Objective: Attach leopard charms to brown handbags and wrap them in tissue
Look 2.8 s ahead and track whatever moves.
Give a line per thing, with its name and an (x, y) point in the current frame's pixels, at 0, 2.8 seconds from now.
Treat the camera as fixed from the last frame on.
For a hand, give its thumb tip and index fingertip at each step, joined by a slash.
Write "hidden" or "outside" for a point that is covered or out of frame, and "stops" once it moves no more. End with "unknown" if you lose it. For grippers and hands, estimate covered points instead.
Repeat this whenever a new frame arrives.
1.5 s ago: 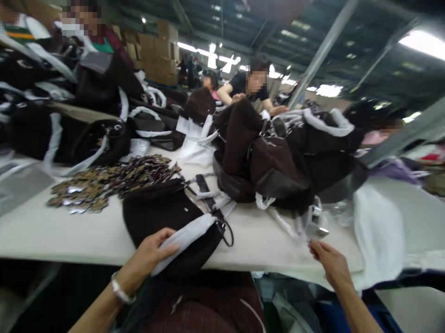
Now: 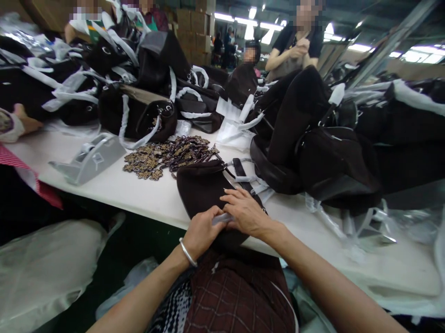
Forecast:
right hand: (228, 224)/(224, 211) (222, 72)/(223, 80)

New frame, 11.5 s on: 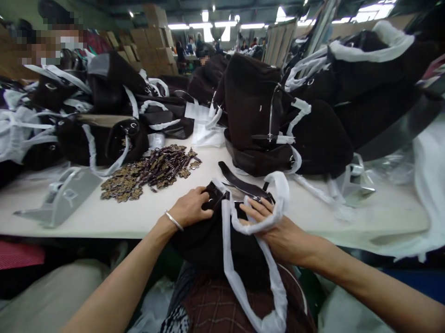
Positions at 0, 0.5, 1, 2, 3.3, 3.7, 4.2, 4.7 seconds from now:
dark brown handbag with wrapped handles: (219, 239) (228, 253) (228, 251) (227, 238) (228, 256) stops
leopard charm with braided cord and ring: hidden hidden hidden hidden (219, 196) (231, 214) (237, 207) (236, 214)
left hand: (210, 210)/(208, 205) (212, 226)/(207, 194) (209, 192)/(205, 189) (175, 175)/(174, 172) (209, 179)/(216, 183) (230, 208)/(229, 206) (238, 203)/(233, 200) (234, 211)/(232, 207)
right hand: (257, 237)/(236, 223) (231, 160)/(240, 166) (247, 196)/(253, 187) (245, 196)/(247, 191) (222, 208)/(223, 208) (242, 228)/(240, 217) (243, 219)/(243, 217) (243, 218)/(243, 219)

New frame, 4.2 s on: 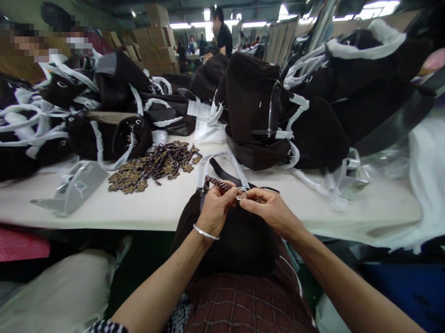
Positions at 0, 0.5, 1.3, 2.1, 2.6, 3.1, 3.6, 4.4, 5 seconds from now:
leopard charm with braided cord and ring: (236, 192) (236, 200) (230, 202) (228, 210) (236, 210) (235, 209) (231, 213) (230, 211) (228, 221)
left hand: (238, 188)/(233, 187) (234, 196)/(233, 194) (227, 196)/(227, 195) (229, 200)/(232, 201) (234, 204)/(242, 201) (231, 204)/(236, 204) (228, 204)/(228, 208) (229, 201)/(228, 204) (234, 203)/(235, 211)
right hand: (242, 202)/(242, 202) (242, 203)/(243, 205) (239, 200)/(239, 198) (234, 203)/(230, 202) (240, 195)/(238, 199) (241, 203)/(238, 207) (237, 209)/(234, 206) (235, 203)/(231, 203) (239, 209)/(229, 201)

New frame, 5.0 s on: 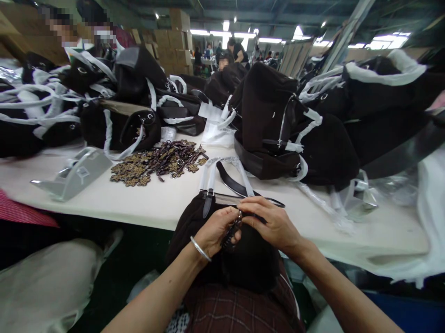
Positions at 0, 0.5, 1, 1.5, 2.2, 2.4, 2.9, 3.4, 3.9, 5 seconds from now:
dark brown handbag with wrapped handles: (229, 253) (229, 253) (229, 253) (229, 253) (229, 253) (229, 253) (229, 253) (229, 253) (225, 244) (230, 240)
leopard charm with braided cord and ring: (234, 228) (243, 216) (241, 219) (240, 226) (254, 224) (256, 232) (263, 248) (265, 241) (261, 234) (249, 225)
left hand: (242, 210)/(241, 219) (239, 215)/(243, 215) (239, 211)/(238, 217) (241, 213)/(237, 219) (248, 207)/(250, 210) (253, 214)/(256, 219) (252, 224)/(255, 230) (248, 221)/(255, 222) (255, 204)/(251, 203) (250, 207)/(246, 214)
right hand: (247, 217)/(237, 207) (247, 208)/(247, 211) (244, 207)/(245, 211) (242, 211)/(244, 215) (254, 206)/(248, 213) (256, 215)/(248, 219) (263, 225)/(253, 231) (262, 226)/(259, 228) (256, 215)/(255, 218) (255, 210)/(251, 214)

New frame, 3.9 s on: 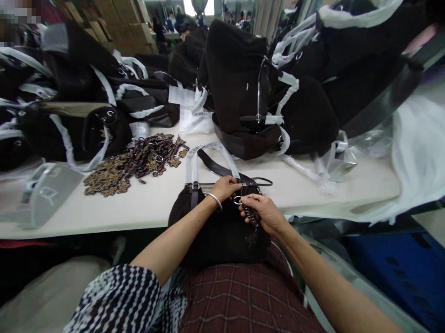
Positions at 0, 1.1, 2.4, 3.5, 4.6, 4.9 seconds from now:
leopard charm with braided cord and ring: (249, 216) (235, 210) (251, 211) (243, 208) stops
left hand: (242, 187)/(238, 187) (234, 193)/(231, 200) (240, 185)/(237, 187) (235, 188)/(235, 185) (234, 189)/(236, 185) (235, 192)/(237, 188)
right hand: (241, 199)/(241, 202) (238, 195)/(237, 199) (248, 187)/(250, 195) (242, 185)/(244, 192) stops

